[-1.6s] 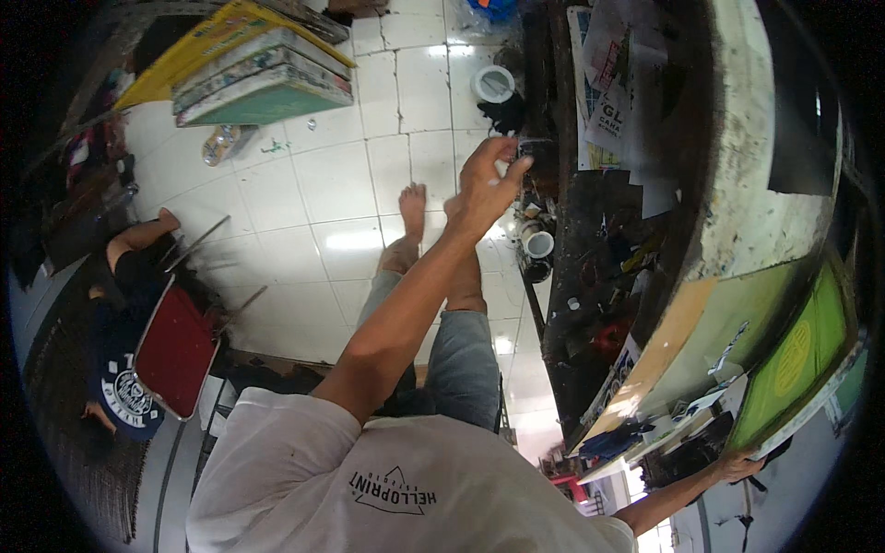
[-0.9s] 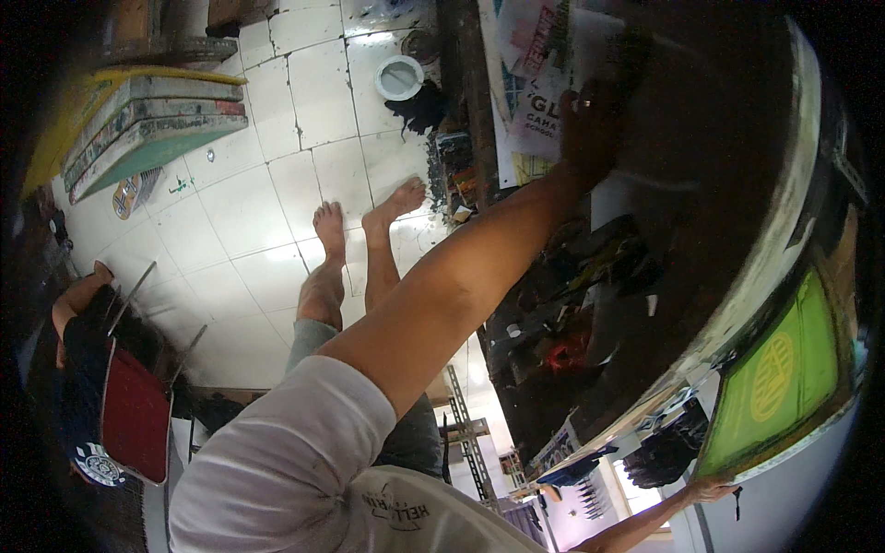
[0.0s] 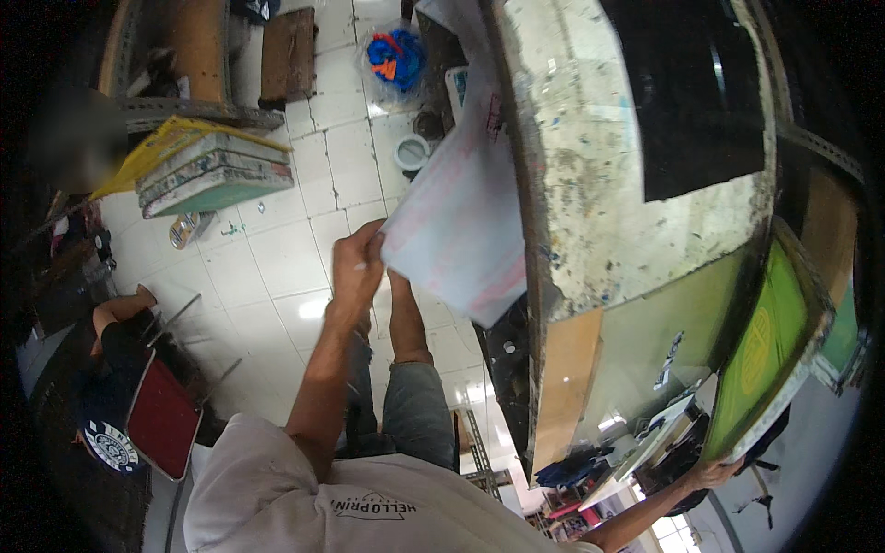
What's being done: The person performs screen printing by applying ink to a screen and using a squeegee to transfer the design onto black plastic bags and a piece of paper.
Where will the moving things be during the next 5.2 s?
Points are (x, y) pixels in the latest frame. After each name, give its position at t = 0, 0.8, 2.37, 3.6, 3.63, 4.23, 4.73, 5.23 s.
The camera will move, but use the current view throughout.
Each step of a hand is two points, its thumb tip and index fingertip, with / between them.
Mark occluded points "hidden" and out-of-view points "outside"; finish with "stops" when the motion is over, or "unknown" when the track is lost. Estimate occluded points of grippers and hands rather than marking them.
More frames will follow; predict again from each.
green mesh printing screen frame: (765, 353) (791, 361) (790, 383) (711, 310) stops
white paper sheet with red print: (463, 221) (720, 363) (691, 319) hidden hidden hidden hidden hidden
dark ink-stained squeegee: hidden hidden hidden (762, 317) (762, 317) (748, 315) (737, 321) (720, 346)
left hand: (379, 236)/(387, 221) (831, 303)/(824, 291) (682, 287)/(703, 252) (665, 282)/(685, 197) stops
right hand: (722, 450)/(742, 453) (752, 424)/(765, 429) (755, 431)/(765, 435) (733, 341)/(756, 347) (736, 332)/(761, 338) (737, 313)/(747, 308) (730, 318)/(742, 308) (706, 339)/(719, 325)

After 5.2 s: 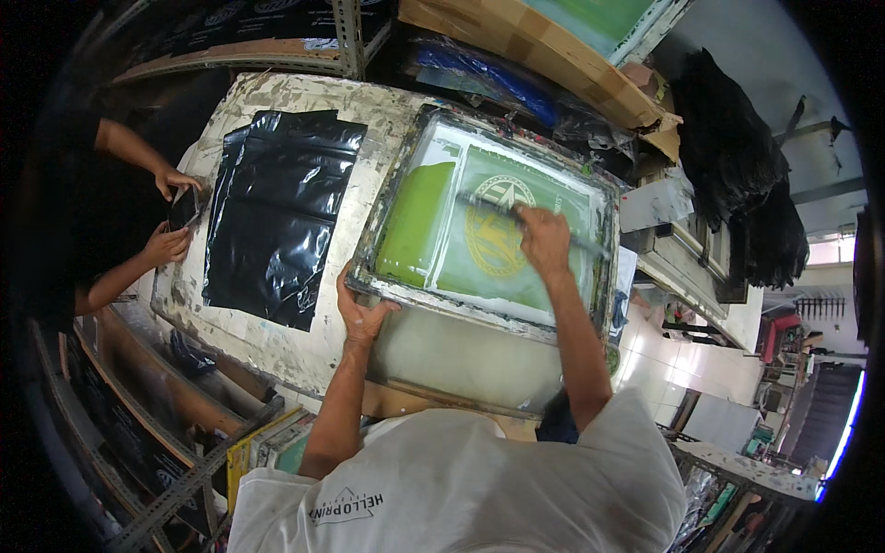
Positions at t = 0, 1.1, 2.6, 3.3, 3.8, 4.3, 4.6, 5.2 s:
green mesh printing screen frame: (484, 225) (484, 226) (509, 220) (525, 203) (510, 200) (516, 185) (524, 188) (518, 174)
white paper sheet with red print: hidden hidden hidden (491, 262) (450, 237) (293, 327) (285, 414) (305, 405)
dark ink-stained squeegee: (531, 224) (525, 208) (557, 152) (557, 152) (557, 152) hidden hidden hidden
left hand: (404, 303)/(351, 261) (400, 307)/(356, 269) (386, 274)/(330, 244) (416, 251)/(388, 233) (367, 247)/(366, 235) (266, 414)/(261, 405) (309, 492)/(304, 489) (327, 464)/(323, 460)
right hand: (527, 230)/(518, 210) (519, 222)/(519, 181) (567, 335)/(590, 308) (612, 301)/(641, 268) (617, 297)/(644, 261) (627, 280)/(649, 251) (634, 268)/(653, 238) (641, 269)/(657, 238)

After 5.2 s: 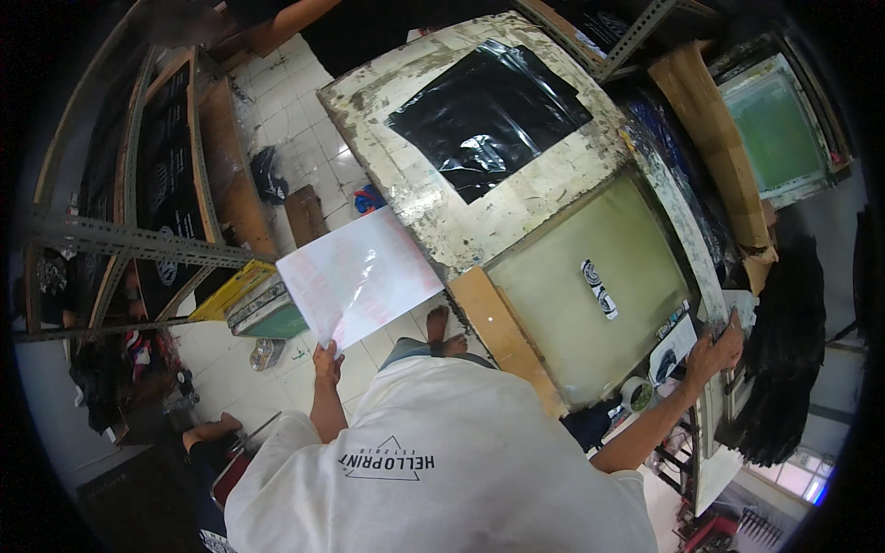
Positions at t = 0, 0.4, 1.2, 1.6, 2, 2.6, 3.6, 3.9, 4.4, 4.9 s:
green mesh printing screen frame: (678, 214) (686, 217) (681, 218) (676, 218) (676, 215) (684, 213) (705, 230) (705, 228) (701, 223) (700, 221)
white paper sheet with red print: (359, 276) (403, 252) hidden hidden hidden hidden hidden hidden hidden hidden
black plastic bag: (489, 122) (489, 122) (494, 122) (499, 120) (519, 126) (567, 197) (614, 249) stops
left hand: (333, 338)/(330, 334) (388, 265)/(387, 261) (463, 193)/(464, 183) (472, 181)/(467, 175) (546, 185)/(545, 179) (567, 227)/(582, 202) (617, 312)/(638, 289) (619, 313)/(639, 290) (602, 276)/(621, 263) (598, 279)/(619, 262)
right hand: (713, 328)/(735, 310) (719, 329)/(742, 309) (713, 325)/(737, 313) (710, 326)/(737, 314) (712, 327)/(739, 313) (713, 326)/(742, 309) (725, 319)/(754, 299) stops

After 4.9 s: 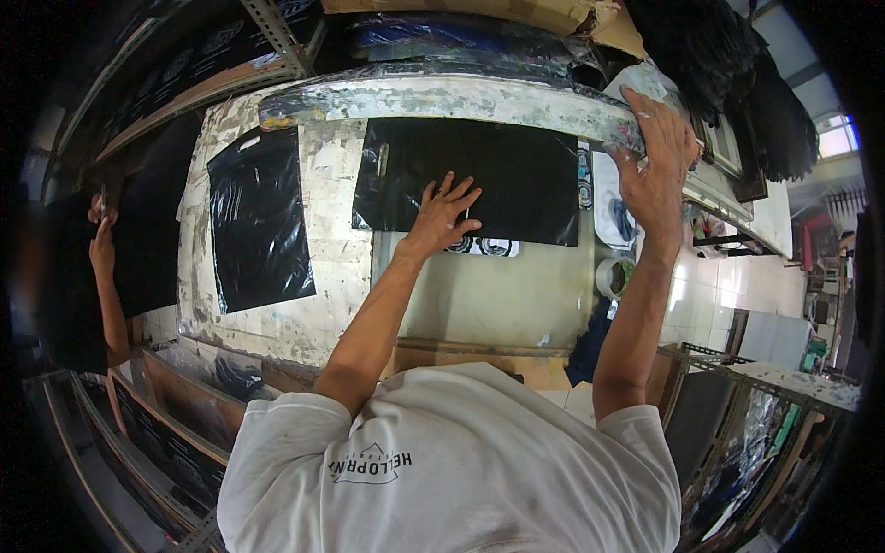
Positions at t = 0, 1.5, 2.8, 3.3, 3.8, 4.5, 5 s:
green mesh printing screen frame: (467, 94) (459, 167) stops
dark ink-stained squeegee: hidden (483, 86) (476, 88) (478, 84) (487, 210) (481, 220) (482, 98)
left hand: (477, 226)/(477, 190) (396, 265)/(340, 241) (396, 264)/(341, 241) (396, 265)/(341, 241) (396, 261)/(342, 236) (393, 264)/(344, 238) (393, 271)/(343, 241)
right hand: (618, 145)/(626, 92) (500, 97)/(490, 78) (495, 102)/(479, 86) (491, 95)/(481, 76) (502, 220)/(484, 201) (488, 238)/(468, 194) (490, 120)/(478, 83)

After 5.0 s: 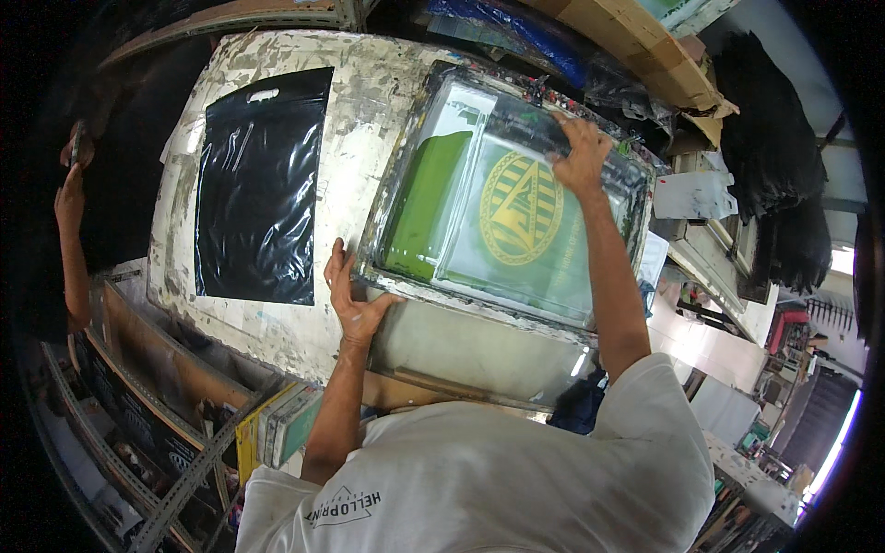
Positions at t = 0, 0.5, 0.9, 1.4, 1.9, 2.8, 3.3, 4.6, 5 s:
green mesh printing screen frame: (506, 205) (512, 200) (546, 211) (621, 163) (623, 164) (607, 152) (601, 146) (535, 210) (512, 204)
dark ink-stained squeegee: (567, 145) (593, 129) stops
black plastic bag: hidden hidden hidden (555, 261) (555, 261) (526, 225) (526, 224) hidden hidden
left hand: (405, 296)/(357, 252) (399, 291)/(351, 251) (391, 244)/(320, 204) (378, 176)/(329, 141) (386, 216)/(346, 189) (410, 237)/(370, 221) (408, 240)/(384, 237) (409, 253)/(352, 204) (408, 278)/(348, 234)
right hand: (551, 155)/(555, 112) (561, 136)/(574, 85) (586, 340)/(610, 274) (693, 242)/(730, 187) (691, 245)/(728, 189) (693, 248)/(725, 190) (695, 248)/(724, 190) (594, 327)/(611, 283) (583, 252)/(605, 196)

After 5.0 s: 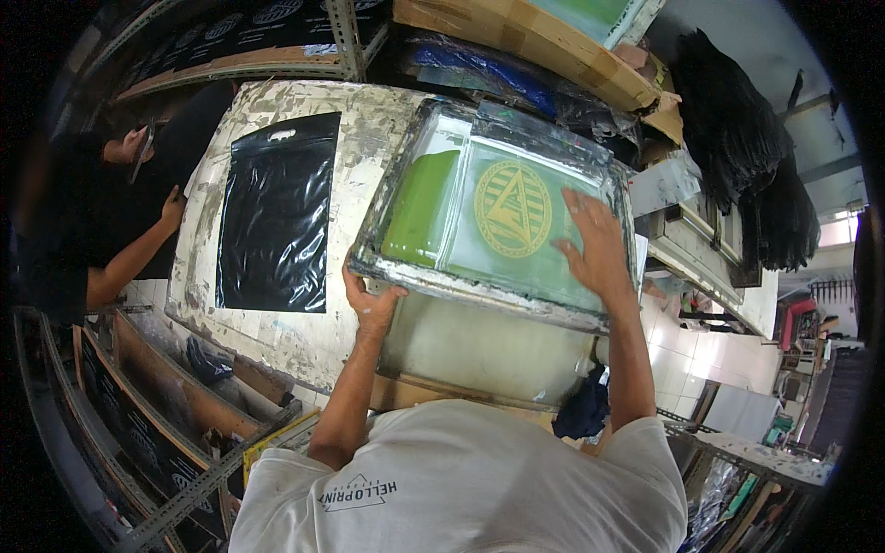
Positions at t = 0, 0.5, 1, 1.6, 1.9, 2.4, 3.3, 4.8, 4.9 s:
green mesh printing screen frame: (495, 214) (492, 217) (493, 216) (491, 218) (492, 214) (493, 216) (495, 216) (516, 123) (511, 120)
dark ink-stained squeegee: (545, 134) (536, 135) (536, 140) (556, 186) (532, 267) (519, 284) (538, 143) hidden hidden
black plastic bag: hidden hidden hidden hidden hidden hidden hidden (463, 215) (427, 202)
left hand: (410, 285)/(356, 249) (413, 297)/(360, 260) (414, 298)/(359, 261) (413, 296)/(358, 259) (413, 295)/(359, 259) (410, 297)/(363, 261) (408, 303)/(362, 267) (347, 202)/(347, 206) (304, 200)/(304, 203)
right hand: (559, 243)/(567, 189) (534, 150)/(530, 115) (538, 144)/(532, 121) (568, 199)/(567, 168) (531, 272)/(521, 242) (511, 296)/(501, 248) (529, 157)/(528, 114) (632, 208)/(630, 139) (634, 207)/(629, 139)

